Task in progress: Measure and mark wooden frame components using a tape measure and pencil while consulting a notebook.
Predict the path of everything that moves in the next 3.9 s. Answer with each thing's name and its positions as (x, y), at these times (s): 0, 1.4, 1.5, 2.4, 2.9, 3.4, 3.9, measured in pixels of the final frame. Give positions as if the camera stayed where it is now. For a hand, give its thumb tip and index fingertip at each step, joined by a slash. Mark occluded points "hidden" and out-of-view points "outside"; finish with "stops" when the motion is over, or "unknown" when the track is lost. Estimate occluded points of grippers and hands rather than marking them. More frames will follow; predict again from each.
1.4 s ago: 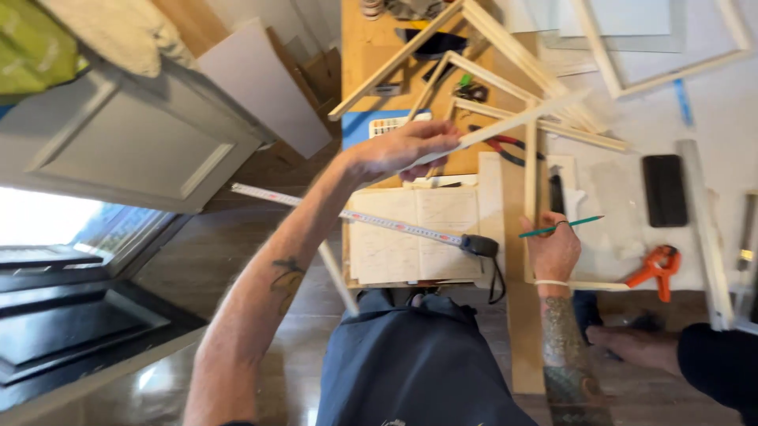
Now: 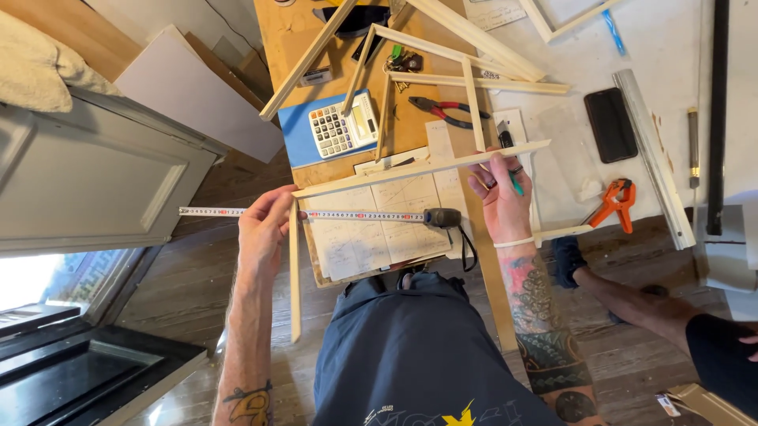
L-shaped wooden frame piece: (409, 170) (392, 178) (392, 176) (400, 149) (406, 151) (402, 146) (358, 169)
green pencil: (515, 182) (504, 193) (505, 191) (517, 179) (505, 176) (490, 180) (489, 183)
left hand: (290, 195)/(294, 185) (275, 212)/(275, 189) (267, 213)/(273, 189) (388, 165)/(399, 146) (401, 164)/(408, 144) (403, 159)/(405, 139) (439, 187)/(427, 185)
right hand: (497, 156)/(494, 153) (486, 167)/(483, 160) (484, 167)/(482, 158) (520, 168)/(500, 150) (483, 164)/(484, 155) (464, 158)/(474, 160) (450, 185)/(449, 168)

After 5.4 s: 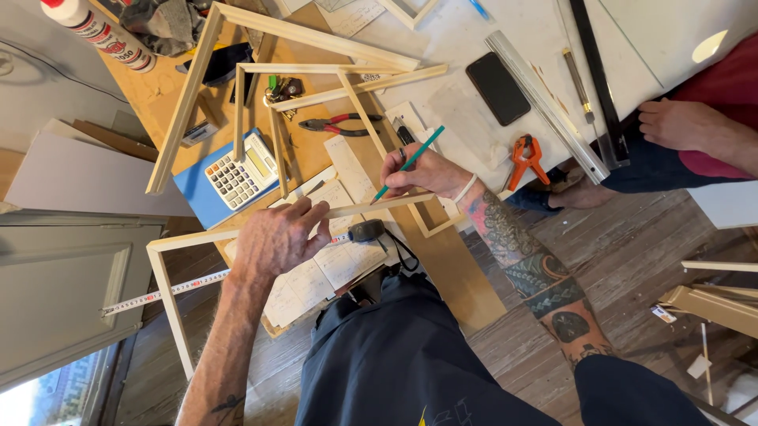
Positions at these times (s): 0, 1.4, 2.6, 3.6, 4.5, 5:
L-shaped wooden frame piece: (326, 214) (289, 233) (344, 248) (296, 251) (245, 267) (237, 262)
black tape measure with extended blade: (338, 239) (338, 239) (282, 205) (281, 234) (264, 220) (269, 254)
green pencil: (409, 163) (278, 184) (378, 201) (368, 223) (374, 259) (385, 275)
left hand: (325, 223)/(317, 218) (374, 245)/(361, 238) (339, 253)/(344, 242) (281, 269)/(285, 261) (140, 246)/(146, 224) (130, 241)/(148, 227)
right hand: (383, 184)/(383, 181) (246, 192)/(241, 201) (372, 221)/(368, 211) (369, 244)/(371, 235) (362, 269)/(361, 265) (374, 283)/(373, 287)

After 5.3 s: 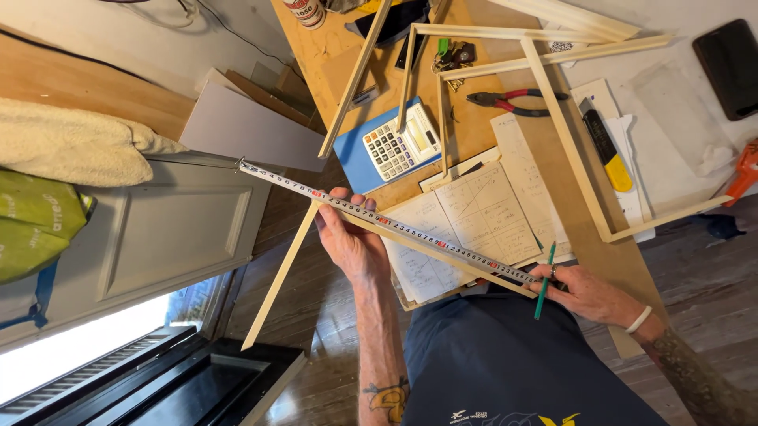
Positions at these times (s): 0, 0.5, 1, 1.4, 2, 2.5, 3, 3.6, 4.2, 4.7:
L-shaped wooden frame piece: (412, 244) (408, 251) (401, 264) (395, 272) (397, 274) (396, 277) stops
black tape measure with extended blade: (412, 232) (413, 236) (407, 248) (404, 255) (401, 261) (396, 263) stops
green pencil: (545, 280) (542, 287) (539, 295) (539, 299) (539, 304) (540, 307) stops
left hand: (322, 209)/(334, 197) (317, 214)/(333, 200) (312, 229)/(330, 215) (307, 240)/(326, 227) (298, 249)/(316, 238) (291, 251)/(316, 239) (290, 254)/(307, 239) (287, 256)/(312, 242) stops
right hand: (536, 290)/(528, 281) (531, 296)/(524, 291) (528, 303)/(523, 302) (528, 306)/(520, 299) (529, 311)/(520, 304) (529, 315)/(516, 305) stops

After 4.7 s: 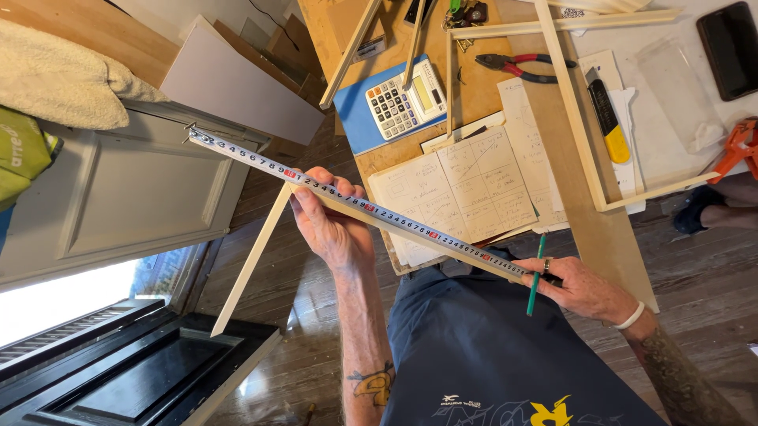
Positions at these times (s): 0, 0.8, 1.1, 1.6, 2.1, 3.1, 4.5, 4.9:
L-shaped wooden frame piece: (398, 231) (397, 232) (397, 233) (397, 232) (396, 234) (378, 229) (363, 252) (344, 275)
black tape measure with extended blade: (398, 220) (397, 222) (397, 223) (397, 223) (396, 224) (369, 215) (339, 234) (323, 261)
green pencil: (537, 273) (536, 275) (536, 274) (536, 274) (534, 275) (530, 272) (553, 284) (572, 286)
left hand: (300, 190)/(319, 183) (304, 187)/(318, 185) (302, 188)/(317, 185) (302, 189)/(306, 180) (301, 191)/(307, 182) (278, 186)/(277, 177) (209, 218)/(209, 206) (162, 265)/(147, 249)
right hand: (526, 282)/(509, 265) (528, 284)/(509, 267) (530, 283)/(509, 267) (529, 284)/(509, 266) (527, 284)/(505, 266) (521, 280)/(510, 268) (544, 298)/(514, 271) (562, 299)/(518, 270)

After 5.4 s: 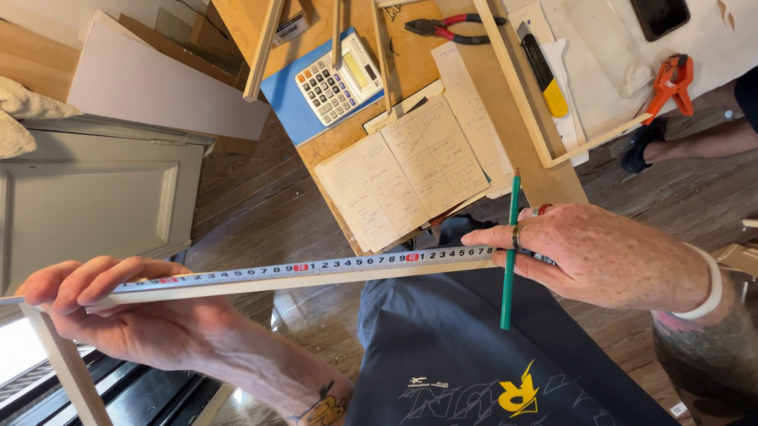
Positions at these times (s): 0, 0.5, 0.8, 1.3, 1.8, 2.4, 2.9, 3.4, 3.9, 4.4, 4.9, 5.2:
L-shaped wooden frame piece: (275, 284) (274, 282) (278, 280) (331, 253) (339, 258) (337, 265) (332, 257) (321, 220) (299, 241) (292, 225) (325, 219) (338, 227)
black tape measure with extended blade: (249, 272) (248, 270) (256, 269) (321, 239) (331, 243) (330, 251) (318, 242) (310, 205) (282, 228) (273, 212) (313, 204) (316, 208)
green pencil: (510, 250) (509, 246) (511, 244) (524, 223) (530, 219) (531, 224) (521, 231) (513, 220) (519, 228) (495, 211) (497, 221) (483, 245)
left hand: (61, 313)/(36, 298) (63, 312)/(39, 299) (81, 308)/(49, 298) (144, 289)/(127, 271) (149, 305)/(130, 282) (150, 316)/(129, 290) (144, 277)/(138, 261) (172, 205)/(174, 190) (114, 242)/(107, 230) (121, 223)/(118, 207) (162, 198)/(188, 197) (195, 184)/(230, 188)
right hand: (504, 263)/(459, 242) (508, 263)/(460, 238) (500, 257)/(460, 236) (518, 230)/(493, 220) (523, 232)/(497, 217) (523, 237)/(495, 220) (511, 242)/(485, 228) (505, 230)/(486, 223) (511, 243)/(475, 223) (495, 226)/(464, 210) (493, 231)/(472, 218) (472, 251)/(453, 241)

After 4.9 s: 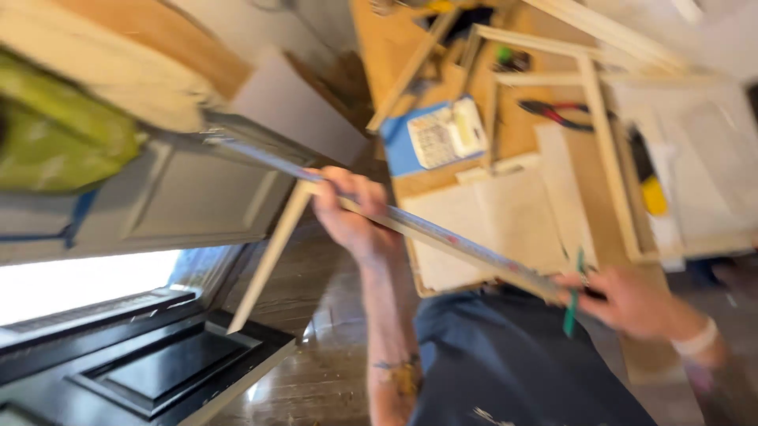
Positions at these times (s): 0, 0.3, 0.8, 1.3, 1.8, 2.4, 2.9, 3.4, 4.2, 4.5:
L-shaped wooden frame piece: (420, 238) (427, 249) (413, 204) (408, 214) (416, 213) (417, 211) (413, 209) stops
black tape measure with extended blade: (415, 222) (414, 227) (405, 196) (403, 203) (411, 208) (416, 207) (415, 208) (416, 205) (412, 199) (411, 200)
green pencil: (574, 292) (554, 312) (539, 215) (539, 213) (547, 218) (545, 216) (549, 219) (548, 218) (528, 234) (531, 208)
left hand: (320, 180)/(337, 185) (344, 177)/(367, 188) (341, 175)/(354, 182) (339, 191)/(343, 186) (344, 195)/(362, 193) (347, 191)/(363, 193) (342, 191)/(360, 191) stops
right hand: (568, 301)/(548, 282) (541, 314)/(523, 299) (522, 229)/(522, 221) (523, 230)/(519, 225) (532, 231)/(531, 227) (531, 226)/(527, 225) (535, 228)/(531, 226) (533, 229)/(530, 227) (503, 221)/(497, 209) (483, 230)/(500, 223)

